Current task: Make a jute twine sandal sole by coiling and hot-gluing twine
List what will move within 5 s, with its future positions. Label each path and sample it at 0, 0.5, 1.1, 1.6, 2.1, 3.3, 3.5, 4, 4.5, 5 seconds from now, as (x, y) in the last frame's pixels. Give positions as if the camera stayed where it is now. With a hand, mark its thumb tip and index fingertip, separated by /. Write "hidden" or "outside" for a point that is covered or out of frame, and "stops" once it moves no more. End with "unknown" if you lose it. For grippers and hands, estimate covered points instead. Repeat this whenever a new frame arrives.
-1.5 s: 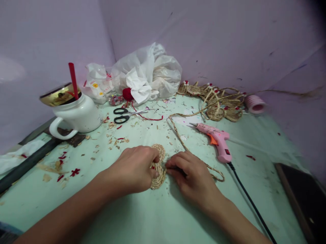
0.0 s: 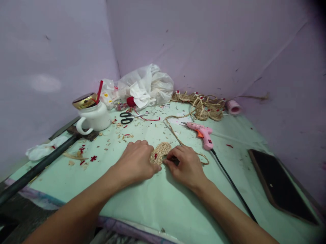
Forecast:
coiled jute sandal sole: (159, 154) (162, 152) (164, 152) (158, 138) (156, 132) (158, 134) stops
pink hot glue gun: (203, 133) (203, 133) (203, 133) (201, 130) (232, 120) (197, 151) stops
braided jute twine strand: (179, 141) (180, 142) (185, 149) (181, 147) (178, 142) (176, 151) (177, 152) (178, 152) stops
left hand: (159, 165)/(150, 161) (163, 162)/(154, 158) (154, 162)/(152, 162) (152, 149)/(153, 139) (152, 143)/(152, 129) (153, 145)/(155, 132) (154, 146)/(155, 132) (154, 146)/(155, 133) (154, 146)/(155, 133) (156, 147)/(155, 136)
right hand: (166, 160)/(168, 160) (167, 161)/(168, 162) (217, 134)/(221, 137) (203, 139)/(206, 144) (215, 138)/(213, 130) (193, 160)/(188, 157) (193, 161)/(188, 159) (193, 160)/(186, 156) (194, 160)/(187, 154) (194, 159)/(190, 160)

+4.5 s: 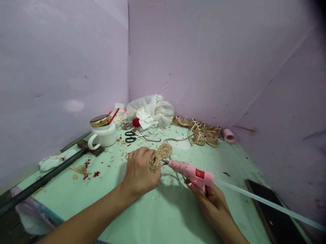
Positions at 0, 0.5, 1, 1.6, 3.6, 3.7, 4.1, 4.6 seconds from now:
coiled jute sandal sole: (159, 157) (160, 157) (159, 156) (159, 156) (150, 164) (150, 164) (157, 164) (159, 162)
pink hot glue gun: (195, 175) (196, 175) (196, 175) (195, 176) hidden hidden (194, 168) (188, 173)
braided jute twine strand: (177, 175) (179, 175) (179, 176) (179, 176) (173, 165) (173, 165) (173, 165) (172, 158)
left hand: (155, 167)/(157, 154) (157, 168)/(157, 157) (157, 167)/(156, 156) (157, 166)/(155, 155) (240, 198)/(235, 192) (192, 171)/(190, 175) (158, 174)/(151, 169) (157, 169)/(152, 167)
right hand: (191, 184)/(185, 178) (191, 184)/(188, 184) (191, 184)/(186, 181) (191, 184)/(189, 188) unknown

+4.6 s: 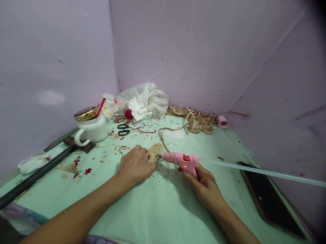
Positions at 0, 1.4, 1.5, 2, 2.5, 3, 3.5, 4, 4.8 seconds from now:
pink hot glue gun: (184, 161) (185, 161) (187, 160) (188, 159) (192, 157) (194, 157) (196, 155) (192, 158) (191, 159)
braided jute twine strand: (167, 148) (167, 148) (167, 147) (174, 159) (176, 159) (176, 159) (177, 159) stops
left hand: (152, 161)/(147, 159) (154, 160)/(148, 156) (155, 160)/(148, 156) (154, 159)/(148, 154) stops
right hand: (183, 170)/(180, 167) (184, 170)/(183, 170) (185, 169)/(184, 169) (186, 168)/(185, 169) (189, 166)/(186, 163) (190, 165)/(187, 162) (192, 164)/(188, 161) (189, 167)/(185, 165) (188, 169)/(185, 168)

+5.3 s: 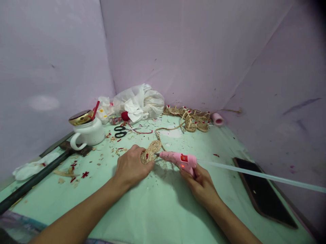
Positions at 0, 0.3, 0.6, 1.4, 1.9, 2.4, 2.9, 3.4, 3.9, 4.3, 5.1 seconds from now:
coiled jute sandal sole: (151, 151) (150, 151) (144, 156) (141, 165) (142, 168) (146, 166) (149, 168) (149, 167) (149, 167) (152, 164) (152, 165)
pink hot glue gun: (182, 161) (190, 155) (203, 144) (201, 143) stops
braided jute twine strand: (164, 148) (170, 157) (167, 156) (168, 152) (168, 148) (166, 148) (170, 153) (168, 151) (167, 151) (168, 152) (174, 145)
left hand: (151, 160)/(146, 153) (150, 160)/(145, 153) (142, 164)/(139, 160) (137, 174)/(136, 168) (136, 176)/(136, 170) (140, 175)/(140, 170) (143, 176)/(144, 170) (144, 176)/(144, 172) (146, 178)/(144, 173) (148, 172)/(147, 169) (148, 169)/(146, 169)
right hand: (180, 170)/(181, 174) (187, 164)/(185, 167) (200, 146)/(201, 150) (179, 158)/(179, 160) (183, 155)/(180, 150) (162, 167)/(160, 171) (162, 176)/(165, 180) (157, 170)/(164, 179) (155, 168)/(161, 177) (157, 172)/(157, 173) (168, 164)/(164, 166)

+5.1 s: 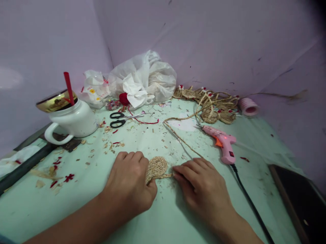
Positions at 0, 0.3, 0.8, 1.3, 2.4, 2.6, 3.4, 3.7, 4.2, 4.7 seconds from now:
braided jute twine strand: (189, 147) (189, 145) (187, 145) (186, 146) (186, 157) (184, 158) (181, 157) (182, 157) (180, 156) (183, 157)
left hand: (150, 176)/(147, 174) (150, 176)/(147, 174) (149, 177)/(147, 175) (151, 177)/(148, 175) (147, 167)/(147, 175) (144, 166)/(151, 169) (147, 177)/(146, 179) (153, 184)/(147, 179) stops
right hand: (177, 172)/(172, 172) (178, 169)/(172, 172) (175, 165)/(171, 170) (176, 170)/(170, 168) (160, 183)/(157, 182) (157, 183)/(156, 181) (159, 181)/(158, 182) (163, 181)/(158, 181) (187, 163)/(193, 157) (196, 161)/(198, 167)

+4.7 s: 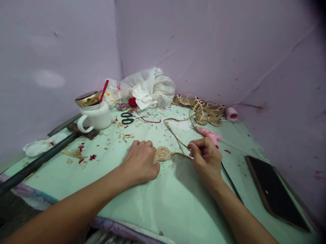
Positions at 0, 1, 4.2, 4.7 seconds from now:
coiled jute sandal sole: (160, 155) (160, 155) hidden (167, 150)
braided jute twine strand: (181, 143) (177, 138) (199, 130) (201, 129)
right hand: (190, 145)/(192, 149) (165, 161)/(161, 148) (193, 138)/(203, 140) (195, 127)/(204, 133)

